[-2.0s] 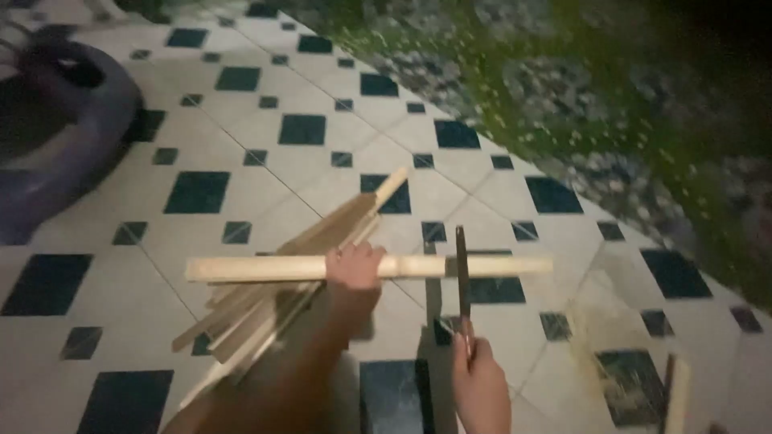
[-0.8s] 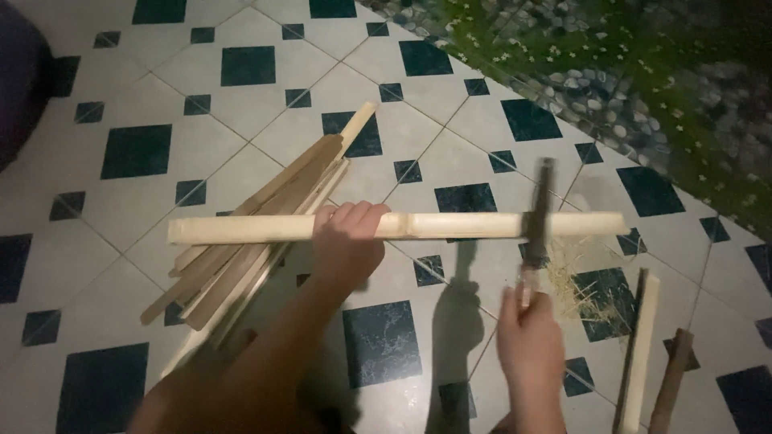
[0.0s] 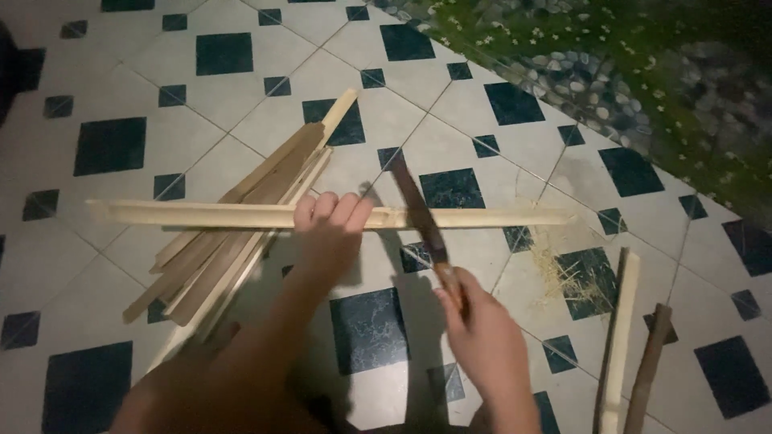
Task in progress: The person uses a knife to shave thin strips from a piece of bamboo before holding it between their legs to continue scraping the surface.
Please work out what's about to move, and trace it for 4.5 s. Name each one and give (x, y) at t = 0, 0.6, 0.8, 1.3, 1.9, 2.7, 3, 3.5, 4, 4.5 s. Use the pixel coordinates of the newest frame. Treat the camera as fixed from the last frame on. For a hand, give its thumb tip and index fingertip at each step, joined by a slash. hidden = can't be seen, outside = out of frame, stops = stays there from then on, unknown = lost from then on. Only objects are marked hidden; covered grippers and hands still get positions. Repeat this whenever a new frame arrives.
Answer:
long pale bamboo strip: (372, 218) (371, 227) (373, 227) (365, 222) (362, 216) (367, 216) (365, 213) (357, 209) (355, 208) (359, 215)
dark-bladed knife with wooden handle: (427, 227) (475, 255) (428, 245) (460, 253) (452, 239) (459, 232) (435, 234) (471, 246) (483, 242) (430, 235)
left hand: (382, 199)/(366, 202) (377, 199)/(352, 216) (371, 204)/(353, 213) (365, 199)/(347, 210) (361, 189)/(346, 206) (360, 195)/(355, 205) (354, 192)/(351, 207) (350, 186)/(345, 199) (352, 184)/(343, 195) (349, 209)/(347, 207)
right hand: (440, 293)/(445, 271) (476, 301)/(478, 299) (442, 297)/(437, 288) (459, 293)/(466, 284) (452, 290)/(454, 274) (448, 282)/(462, 279) (436, 283)/(445, 274) (470, 292)/(477, 286) (475, 282)/(494, 283) (442, 279)/(452, 273)

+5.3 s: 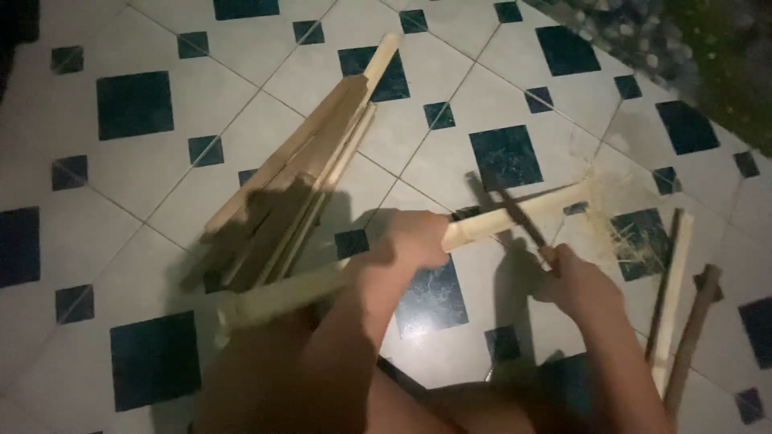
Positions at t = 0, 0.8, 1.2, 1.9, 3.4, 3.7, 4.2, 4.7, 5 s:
long pale bamboo strip: (446, 239) (464, 242) (462, 247) (463, 243) (463, 242) (467, 241) (457, 243) (438, 254) (435, 260)
dark-bladed knife with wooden handle: (526, 224) (525, 214) (550, 200) (560, 197) (567, 209) (567, 213) (547, 221) (555, 199) (527, 227)
left hand: (442, 250)/(437, 236) (448, 252)/(448, 249) (450, 251)/(449, 244) (453, 254)/(447, 243) (453, 254)/(449, 243) (458, 254)/(449, 244) (436, 257)/(426, 258) (429, 272)/(417, 241) (424, 280)/(414, 265)
right hand: (548, 275)/(552, 269) (557, 254)/(555, 251) (565, 250)/(561, 251) (581, 249)/(575, 247) (583, 255)/(578, 259) (580, 257)/(578, 252) (553, 235)/(570, 263) (554, 224)/(562, 241) (528, 279)/(537, 276)

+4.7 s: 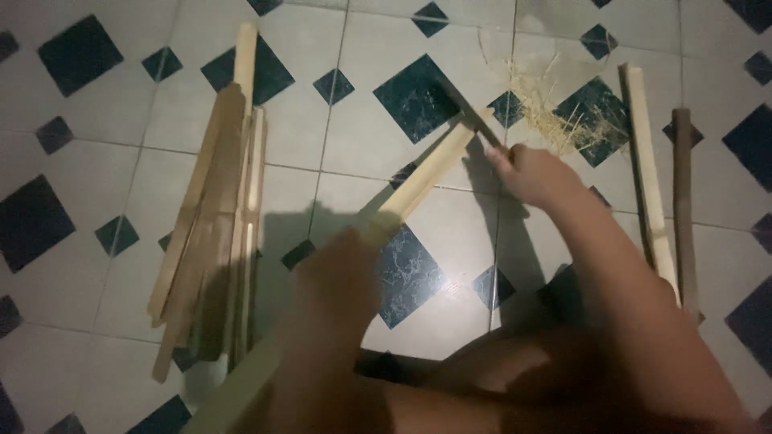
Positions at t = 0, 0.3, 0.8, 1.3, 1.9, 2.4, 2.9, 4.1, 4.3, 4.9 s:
long pale bamboo strip: (374, 235) (375, 242) (355, 329) (331, 400) (350, 396) (409, 419) (394, 332) (422, 364) (419, 358) (388, 382)
dark-bladed knife with wooden handle: (478, 122) (459, 164) (467, 247) (503, 294) (522, 306) (578, 246) (431, 263) (513, 185) (493, 216) (431, 270)
left hand: (370, 259)/(348, 231) (372, 267)/(357, 256) (347, 339)/(336, 345) (361, 430)/(314, 402) outside outside outside outside outside outside
right hand: (484, 149)/(506, 161) (480, 217)/(492, 208) (494, 300)/(499, 273) (531, 365)/(531, 325) (546, 372)/(548, 332) (575, 305)/(573, 289) (498, 325)/(495, 306) (517, 265)/(535, 258) (523, 282)/(532, 256) (508, 313)/(515, 308)

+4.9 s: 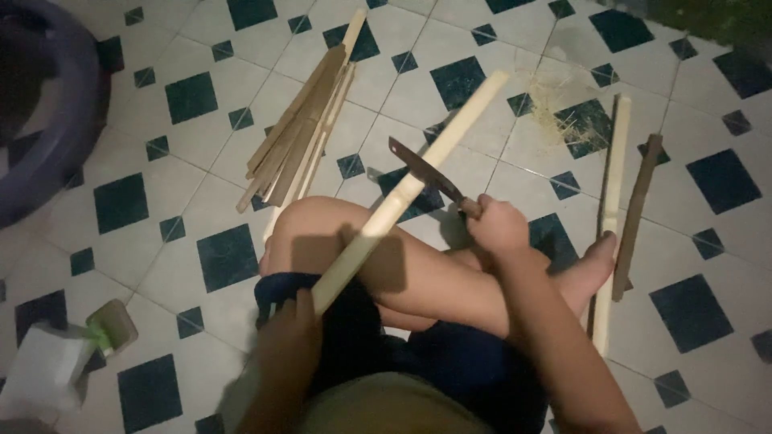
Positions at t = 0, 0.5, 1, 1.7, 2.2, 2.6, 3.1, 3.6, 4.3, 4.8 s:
long pale bamboo strip: (386, 217) (392, 216) (402, 202) stops
dark-bladed knife with wooden handle: (432, 176) (469, 159) (457, 162) (452, 157) (452, 155) (454, 157) (457, 163) (465, 165) (461, 173) (463, 172)
left hand: (322, 312)/(310, 298) (312, 311)/(311, 304) (318, 308)/(318, 309) (324, 296)/(324, 296) (325, 295)/(323, 296) (324, 296)/(324, 297) (326, 293)/(323, 294) (323, 287)/(322, 293) (321, 295)/(317, 295) (329, 295)/(320, 291)
right hand: (475, 215)/(482, 218) (484, 199)/(483, 208) (480, 198)/(476, 204) (485, 194)/(487, 201) (484, 198)/(486, 201) (482, 200)/(483, 200) (478, 192)/(485, 204) (469, 200)/(484, 216) (467, 214)/(476, 212) (467, 214)/(476, 215)

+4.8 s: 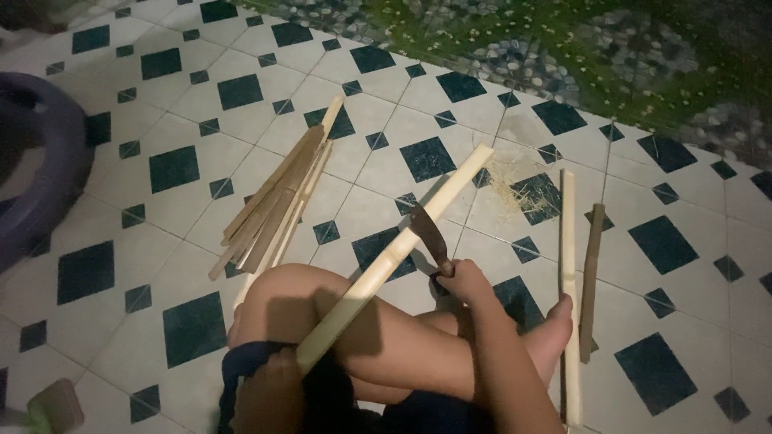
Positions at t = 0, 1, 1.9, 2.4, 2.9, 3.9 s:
long pale bamboo strip: (379, 272) (378, 272) (379, 273) (379, 278) (387, 272) (371, 287)
dark-bladed knife with wooden handle: (433, 240) (434, 241) (435, 236) (456, 215) (427, 226) (442, 222)
left hand: (302, 368)/(293, 364) (297, 361)/(291, 363) (298, 363)/(296, 372) (299, 364)/(294, 368) (294, 370)/(292, 373) (275, 372)/(279, 343)
right hand: (439, 280)/(448, 280) (446, 289)/(447, 277) (450, 281)/(453, 265) (466, 254)/(474, 251) (456, 265)/(459, 264) (459, 252)/(463, 267)

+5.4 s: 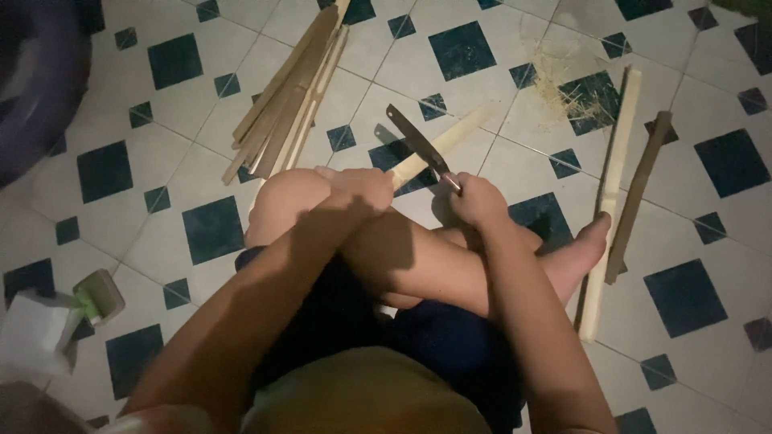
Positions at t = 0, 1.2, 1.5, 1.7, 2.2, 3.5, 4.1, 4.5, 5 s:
long pale bamboo strip: (393, 178) (401, 168) (406, 163) (404, 164) (403, 168) (405, 167) (409, 172) (409, 164) (407, 165)
dark-bladed knife with wooden handle: (423, 148) (453, 132) (456, 128) (456, 130) (454, 132) (461, 128) (449, 135) (465, 127) (438, 127)
left hand: (398, 189)/(384, 185) (398, 195)/(385, 194) (396, 192)/(383, 197) (396, 190)/(382, 195) (401, 189)/(388, 195) (398, 185)/(385, 191) (401, 174)/(388, 180) stops
right hand: (450, 190)/(456, 194) (473, 177)/(474, 185) (479, 172)/(482, 182) (476, 163)/(485, 183) (478, 169)/(486, 182) (480, 176)/(481, 178) (471, 175)/(474, 175) (480, 170)/(486, 173) (460, 179)/(462, 173)

